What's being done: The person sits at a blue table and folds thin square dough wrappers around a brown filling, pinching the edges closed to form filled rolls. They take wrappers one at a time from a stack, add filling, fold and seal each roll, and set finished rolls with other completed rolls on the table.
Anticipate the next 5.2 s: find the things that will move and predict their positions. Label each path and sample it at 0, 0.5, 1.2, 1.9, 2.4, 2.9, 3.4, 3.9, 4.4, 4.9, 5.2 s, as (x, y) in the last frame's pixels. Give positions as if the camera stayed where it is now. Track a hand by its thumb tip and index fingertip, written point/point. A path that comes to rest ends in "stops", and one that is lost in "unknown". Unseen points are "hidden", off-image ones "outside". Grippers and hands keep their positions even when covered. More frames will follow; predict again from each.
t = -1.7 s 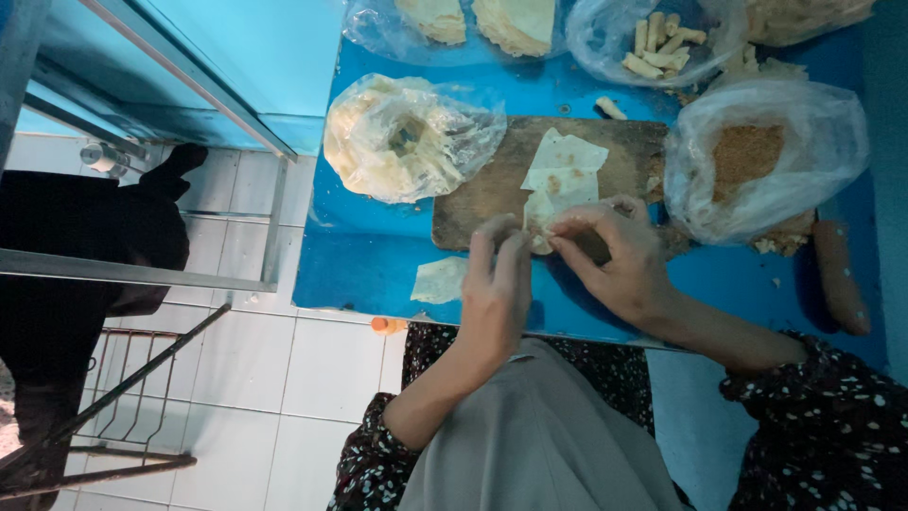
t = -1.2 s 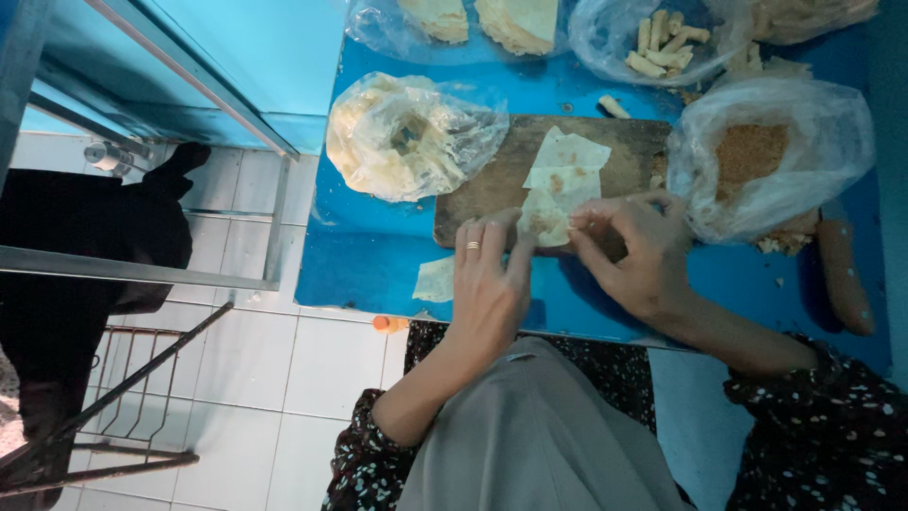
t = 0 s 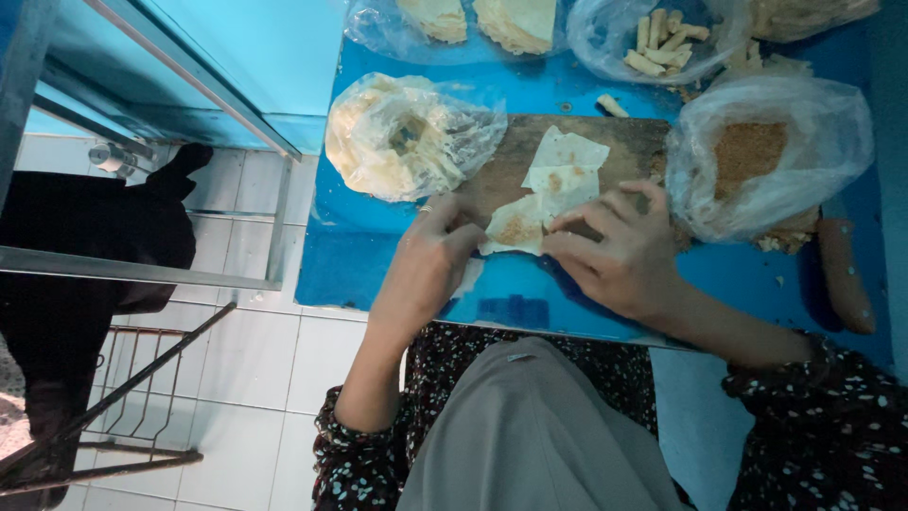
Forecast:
thin dough wrapper with brown filling: (515, 229) (528, 214) (545, 223) (510, 215) (507, 218) (505, 221) (490, 227) (477, 229) (486, 215) stops
left hand: (468, 251)/(479, 238) (522, 272)/(523, 255) (503, 208)/(507, 178) (470, 222)/(460, 214) (466, 235)/(469, 219) (475, 232)/(493, 202) (468, 236)/(479, 207) (443, 258)/(452, 239) (470, 227)/(465, 212) (462, 233)/(470, 216) (474, 232)/(475, 208)
right hand: (554, 253)/(551, 251) (569, 203)/(566, 205) (588, 216)/(589, 177) (568, 243)/(567, 205) (550, 232)/(544, 214) (543, 241)/(537, 206) (530, 237)/(532, 205) (491, 262)/(489, 230) (496, 228)/(505, 195) (497, 230)/(507, 213) (500, 229)/(509, 211)

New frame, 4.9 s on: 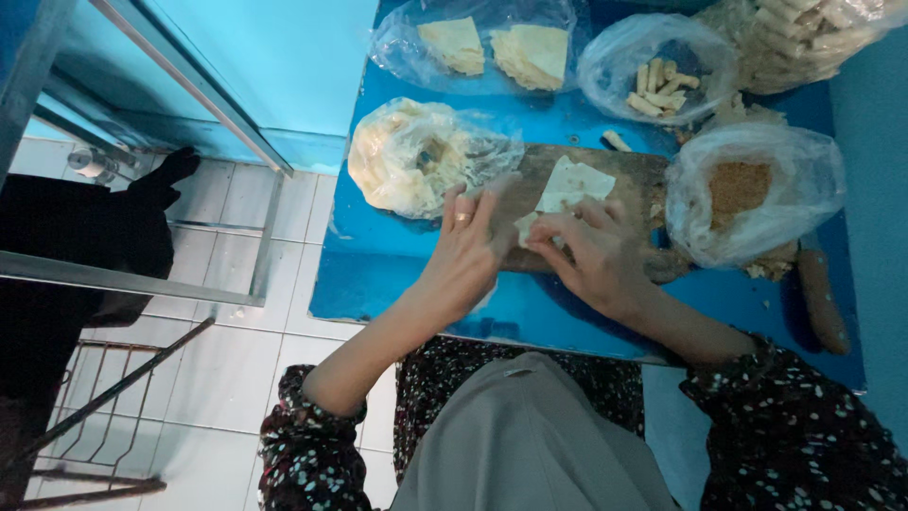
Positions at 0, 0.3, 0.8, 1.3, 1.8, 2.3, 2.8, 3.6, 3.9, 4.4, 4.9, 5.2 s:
thin dough wrapper with brown filling: (528, 229) (528, 233) (527, 233) (529, 231) (536, 237) (532, 234) (524, 234) (532, 235) (530, 230) (529, 227) (531, 228) (572, 183)
left hand: (497, 251)/(506, 235) (510, 250)/(512, 228) (512, 253)/(520, 240) (519, 248)/(529, 230) (522, 249)/(520, 236) (511, 251)/(516, 237) (501, 256)/(510, 234) (511, 246)/(522, 230) (519, 242)/(517, 231) (510, 235)/(519, 215) (477, 211)/(488, 170) (495, 220)/(521, 184)
right hand: (531, 249)/(542, 234) (534, 248)/(544, 232) (534, 244)/(543, 228) (536, 245)/(542, 230) (563, 234)/(544, 202) (513, 173)/(478, 145) (507, 148)/(460, 128) (538, 248)/(542, 216) (536, 245)/(539, 223) (537, 236)/(541, 208) (535, 233)/(525, 193) (584, 194)/(597, 158)

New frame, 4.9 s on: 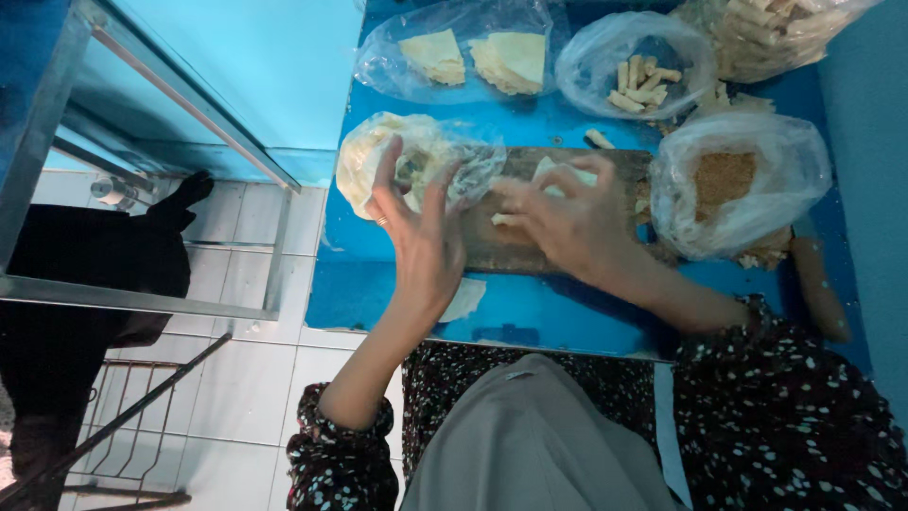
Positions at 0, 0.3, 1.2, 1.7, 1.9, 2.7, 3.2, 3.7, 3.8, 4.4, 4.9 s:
thin dough wrapper with brown filling: (505, 219) (542, 171) hidden hidden hidden hidden hidden hidden hidden hidden hidden
thin pale dough wrapper: (537, 202) (537, 202) (580, 220) (560, 243) (548, 248) (549, 239) (565, 272) (502, 245) (485, 248) (513, 249) (605, 257)
left hand: (451, 206)/(456, 163) (470, 214)/(491, 175) (535, 212)/(536, 190) (516, 237)/(509, 220) (504, 240)/(497, 226) (572, 252)/(568, 239) (554, 258)/(546, 263) (437, 235)/(423, 214) (427, 241)/(410, 220) (460, 263)/(450, 247) (440, 249)/(429, 236)
right hand: (511, 224)/(496, 184) (557, 182)/(565, 143) (596, 232)/(603, 188) (582, 247)/(581, 195) (579, 256)/(570, 201) (615, 228)/(614, 203) (589, 254)/(569, 201) (507, 246)/(497, 193) (492, 242)/(477, 196) (542, 244)/(529, 200) (632, 253)/(624, 207)

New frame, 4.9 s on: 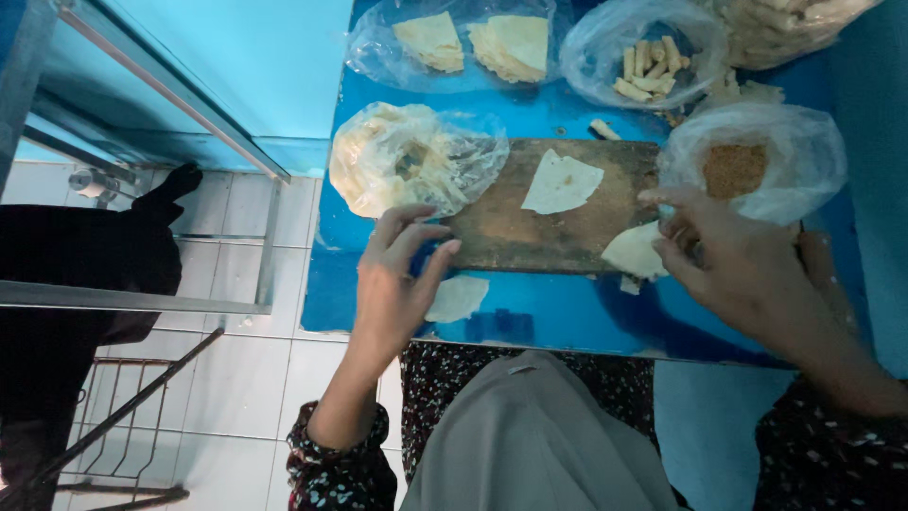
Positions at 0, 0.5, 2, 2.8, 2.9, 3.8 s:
thin pale dough wrapper: (637, 251) (536, 240) (532, 250) (547, 255) (546, 257) (541, 266)
left hand: (454, 245)/(442, 230) (500, 243)/(497, 190) (506, 281)/(503, 262) (522, 263)/(513, 256) (520, 263)/(509, 245) (508, 272)/(497, 266)
right hand: (661, 245)/(653, 196) (553, 234)/(544, 199) (504, 168)/(478, 178) (660, 206)/(629, 188) (727, 168)/(727, 151) (627, 227)/(653, 193)

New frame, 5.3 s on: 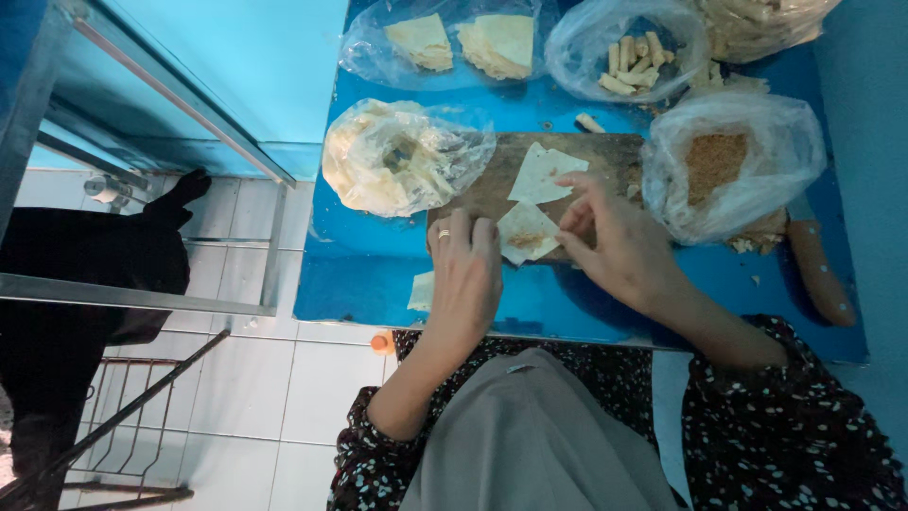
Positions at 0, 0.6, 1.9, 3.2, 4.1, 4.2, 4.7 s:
thin pale dough wrapper: (528, 233) (531, 231) (524, 236) (530, 236) (510, 224) stops
left hand: (491, 244)/(493, 229) (497, 239)/(495, 228) (507, 250)/(496, 234) (521, 241)/(522, 226) (496, 253)/(493, 230) (503, 242)/(495, 229) (497, 247)/(490, 236)
right hand: (562, 239)/(563, 182) (564, 237)/(571, 179) (551, 241)/(558, 188) (548, 241)/(554, 192) (519, 239)/(524, 190) (519, 233)/(525, 185) (526, 247)/(524, 231)

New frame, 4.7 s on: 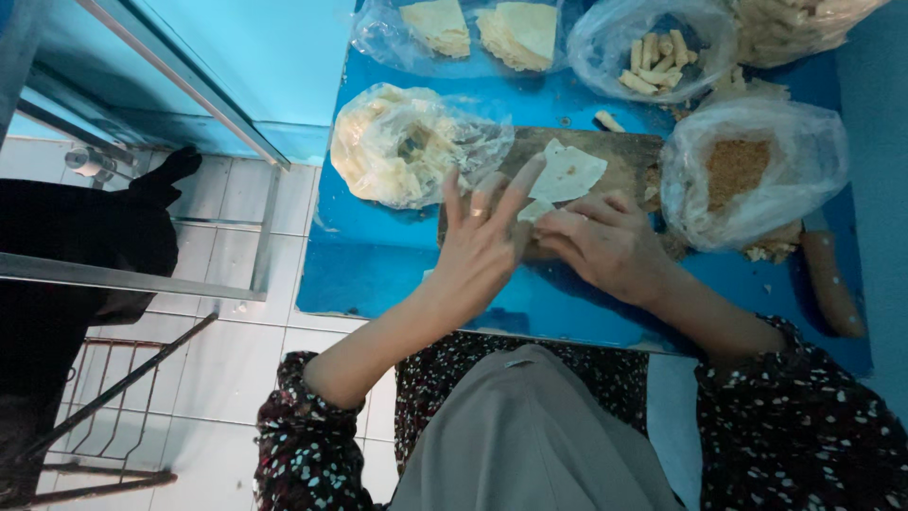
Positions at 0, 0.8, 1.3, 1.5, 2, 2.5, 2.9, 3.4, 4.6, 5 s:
thin pale dough wrapper: (535, 216) (535, 216) (534, 213) (534, 214) (527, 218) (525, 216) (531, 219) (518, 220) (719, 69) (719, 69)
left hand: (519, 244)/(511, 232) (522, 231)/(527, 220) (527, 228)/(528, 214) (526, 231)/(526, 222) (496, 198)/(494, 145) (471, 216)/(494, 168) (515, 237)/(521, 218) (498, 214)/(499, 190) (536, 208)/(529, 187) (549, 199)/(538, 174)
right hand: (548, 245)/(549, 229) (545, 234)/(554, 201) (546, 230)/(558, 205) (542, 226)/(555, 192) (541, 214)/(527, 190) (537, 234)/(523, 214) (538, 233)/(543, 200) (530, 217)/(533, 202) (610, 161)/(604, 117) (611, 180)/(604, 165)

